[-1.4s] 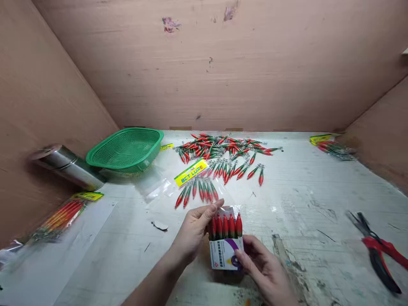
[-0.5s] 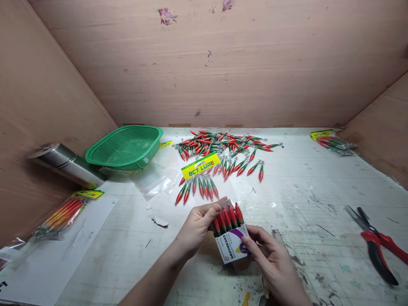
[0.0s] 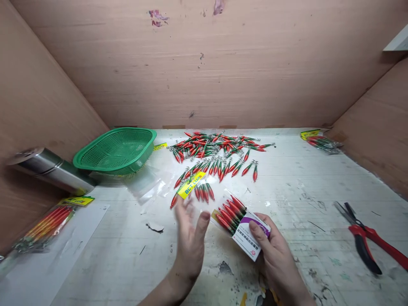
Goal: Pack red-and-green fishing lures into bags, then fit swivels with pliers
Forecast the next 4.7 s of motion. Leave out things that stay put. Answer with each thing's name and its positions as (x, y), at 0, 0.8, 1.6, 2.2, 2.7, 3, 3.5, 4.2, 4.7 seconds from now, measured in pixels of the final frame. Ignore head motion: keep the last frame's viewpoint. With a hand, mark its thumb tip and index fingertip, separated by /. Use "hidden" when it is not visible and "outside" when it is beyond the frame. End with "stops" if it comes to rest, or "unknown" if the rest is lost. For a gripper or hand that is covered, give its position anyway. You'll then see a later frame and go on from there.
white and purple cardboard box: (250, 235) (259, 239) (266, 234) (289, 224) stops
clear bag with yellow header: (210, 204) (210, 236) (208, 243) (209, 239) (210, 240) (210, 239) (212, 237) (211, 236) (217, 232)
bunch of five red-and-green lures: (231, 215) (233, 236) (228, 238) (225, 236) (227, 237) (224, 237) (224, 235) (219, 234) (220, 234)
left hand: (207, 210)/(188, 188) (225, 228)/(233, 234) (223, 226)/(229, 233) (227, 228)/(233, 234) (226, 227)/(232, 233) (229, 229)/(236, 234) (236, 235)/(232, 216) (238, 245)/(232, 216) (223, 275)/(221, 249)
right hand: (249, 223)/(247, 222) (243, 222)/(248, 216) (250, 211)/(257, 218) (253, 222)/(253, 225) (244, 229)/(244, 230) (236, 228)/(236, 231) (246, 231)/(238, 234) (247, 231)/(246, 240) (255, 260)/(255, 269)

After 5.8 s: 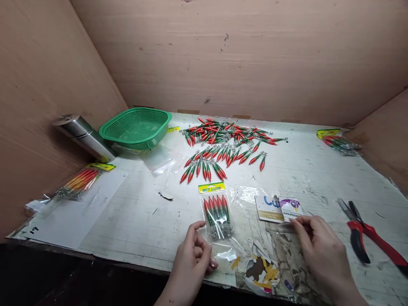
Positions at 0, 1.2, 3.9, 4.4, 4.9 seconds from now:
white and purple cardboard box: (286, 209) (286, 209) (234, 211) (223, 205) (205, 201)
clear bag with yellow header: (217, 213) (218, 218) (348, 158) (341, 160) (341, 160)
bunch of five red-and-green lures: (217, 212) (218, 218) (348, 159) (341, 160) (341, 160)
pair of red-and-green lures: (219, 170) (219, 170) (219, 170) (221, 171) (230, 173)
left hand: (208, 242)/(204, 227) (204, 237)/(207, 244) (220, 222)/(247, 203) (226, 237)/(230, 228) (197, 213)/(205, 195)
right hand: (295, 221)/(293, 224) (238, 234)/(235, 243) (339, 160)/(340, 157) (226, 173)/(228, 173) (233, 179)/(234, 177)

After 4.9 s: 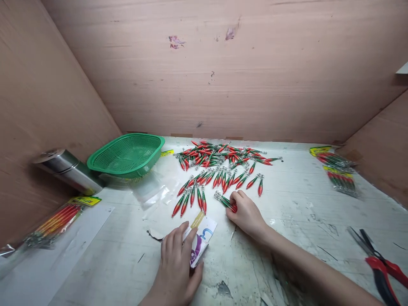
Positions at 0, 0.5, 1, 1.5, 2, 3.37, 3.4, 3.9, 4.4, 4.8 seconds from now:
white and purple cardboard box: (200, 241) (213, 254) (211, 252) (211, 252) (213, 254) (218, 258) (218, 258) (217, 256) (218, 260) (218, 260)
pair of red-and-green lures: (227, 202) (226, 257) (228, 256) (230, 254) (230, 254) (233, 267) (233, 268) (231, 264) (234, 272) (235, 273)
red-and-green fishing lure: (204, 201) (204, 201) (204, 201) (209, 201) (243, 241) (232, 253) (232, 253) (231, 249) (233, 258) (234, 258)
red-and-green fishing lure: (199, 198) (199, 198) (199, 198) (199, 198) (199, 198) (223, 214) (223, 214) (253, 238) (232, 249) (233, 251)
red-and-green fishing lure: (193, 196) (193, 196) (193, 196) (193, 196) (193, 196) (219, 215) (219, 217) (219, 216) (219, 216) (228, 212)
left hand: (192, 258)/(200, 233) (211, 277)/(216, 227) (170, 237)/(168, 221) (136, 234)/(131, 224) (210, 284)/(212, 222) (218, 284)/(222, 239) (218, 285)/(222, 240) (220, 282)/(220, 237) (225, 286)/(224, 241) (222, 285)/(222, 239)
right hand: (231, 208)/(231, 207) (235, 257)/(229, 257) (227, 240)/(224, 239) (210, 204)/(213, 201) (251, 239)/(256, 244) (231, 219)/(233, 222) (229, 218)/(232, 221) (253, 234)/(261, 239) (232, 235)/(229, 239) (234, 214)/(232, 217)

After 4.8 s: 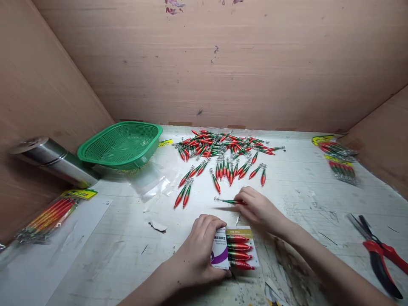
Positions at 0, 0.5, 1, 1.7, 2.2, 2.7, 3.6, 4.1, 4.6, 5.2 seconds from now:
white and purple cardboard box: (222, 248) (221, 247) (219, 246) (228, 239) (237, 239) (228, 235) (228, 237) (241, 248) (243, 247) (234, 252)
clear bag with yellow header: hidden hidden hidden hidden hidden hidden (141, 172) (203, 186) (191, 186) (203, 197)
pair of red-and-green lures: (240, 261) (240, 259) (240, 257) (245, 231) (248, 235) (243, 230) (243, 230) (256, 229) (262, 230) (245, 228)
red-and-green fishing lure: (240, 247) (241, 246) (239, 244) (236, 225) (238, 231) (231, 223) (231, 226) (244, 224) (250, 223) (233, 227)
red-and-green fishing lure: (238, 240) (239, 237) (237, 236) (230, 222) (233, 229) (226, 221) (225, 225) (238, 223) (244, 221) (227, 227)
red-and-green fishing lure: (232, 201) (247, 230) (235, 227) (222, 216) (225, 225) (218, 217) (217, 220) (228, 219) (234, 216) (219, 224)
left hand: (227, 272)/(227, 229) (231, 275)/(227, 227) (228, 267)/(227, 226) (225, 252)/(218, 216) (222, 226)/(226, 226) (167, 182)/(155, 176) (157, 183)/(151, 181) (215, 202)/(212, 203) (208, 199)/(201, 201) (221, 208)/(218, 209)
right hand: (238, 203)/(236, 207) (251, 228)/(248, 233) (237, 223)/(234, 227) (235, 244)/(226, 232) (241, 246)/(230, 228) (238, 243)/(235, 236) (240, 242)/(232, 234) (253, 249)/(246, 237) (257, 248)/(250, 242) (246, 247)/(234, 231)

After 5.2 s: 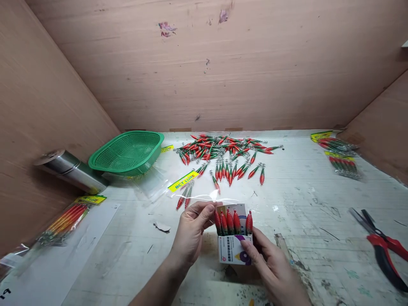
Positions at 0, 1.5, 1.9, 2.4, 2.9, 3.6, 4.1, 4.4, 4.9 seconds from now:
white and purple cardboard box: (234, 248) (258, 255) (255, 256) (252, 257) (270, 263) (277, 262) (299, 232) stops
clear bag with yellow header: (201, 196) (212, 218) (209, 241) (209, 240) (220, 250) (220, 245) (216, 240) (217, 242) (218, 243)
pair of red-and-green lures: (243, 224) (239, 225) (233, 238) (231, 237) (244, 241) (237, 237) (234, 235) (237, 236) (239, 239)
red-and-green fishing lure: (230, 223) (232, 233) (232, 249) (230, 248) (246, 255) (241, 248) (237, 245) (240, 247) (239, 251)
red-and-green fishing lure: (224, 223) (229, 237) (231, 257) (229, 257) (246, 263) (240, 254) (237, 251) (240, 253) (238, 257)
red-and-green fishing lure: (217, 222) (225, 241) (231, 264) (228, 263) (247, 270) (239, 261) (237, 255) (239, 258) (238, 263)
left hand: (216, 205)/(215, 206) (252, 260)/(247, 277) (228, 256)/(236, 231) (226, 244)/(229, 248) (232, 246)/(240, 256) (232, 239)/(236, 247) (230, 238)/(233, 244) (232, 240)/(236, 246) (231, 241)/(239, 242)
right hand: (244, 241)/(233, 228) (254, 225)/(247, 228) (246, 227)/(246, 237) (246, 227)/(247, 240) (256, 225)/(261, 241) (260, 223)/(267, 240) (297, 209)/(302, 218) (255, 233)/(257, 242) (252, 238)/(252, 239)

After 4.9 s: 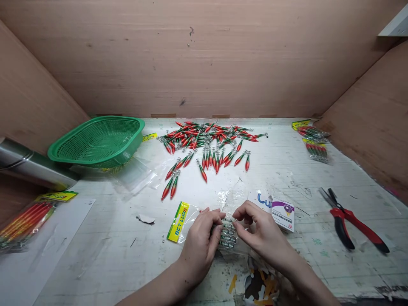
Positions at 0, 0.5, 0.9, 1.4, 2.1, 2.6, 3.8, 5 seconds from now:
pair of red-and-green lures: (224, 224) (224, 227) (225, 225) (225, 229) (226, 234) (226, 229) (223, 229) (211, 224)
red-and-green fishing lure: (224, 235) (224, 236) (226, 237) (226, 240) (225, 246) (224, 240) (223, 238) hidden
red-and-green fishing lure: (223, 241) (223, 241) (226, 242) (225, 247) (224, 253) (223, 246) (224, 243) hidden
red-and-green fishing lure: (222, 246) (222, 246) (225, 246) (224, 252) (223, 260) (222, 251) (224, 249) hidden
left hand: (216, 227)/(224, 226) (214, 225)/(220, 231) (217, 229)/(223, 235) (225, 238)/(222, 231) (217, 239)/(230, 234) (219, 226)/(221, 233) (219, 228)/(223, 235) (216, 246)/(220, 218)
right hand: (237, 222)/(236, 223) (241, 226)/(238, 228) (241, 225)/(237, 232) (241, 228)/(237, 233) (247, 232)/(245, 234) (244, 237)/(240, 239) (240, 246)/(242, 252) (242, 239)/(242, 249)

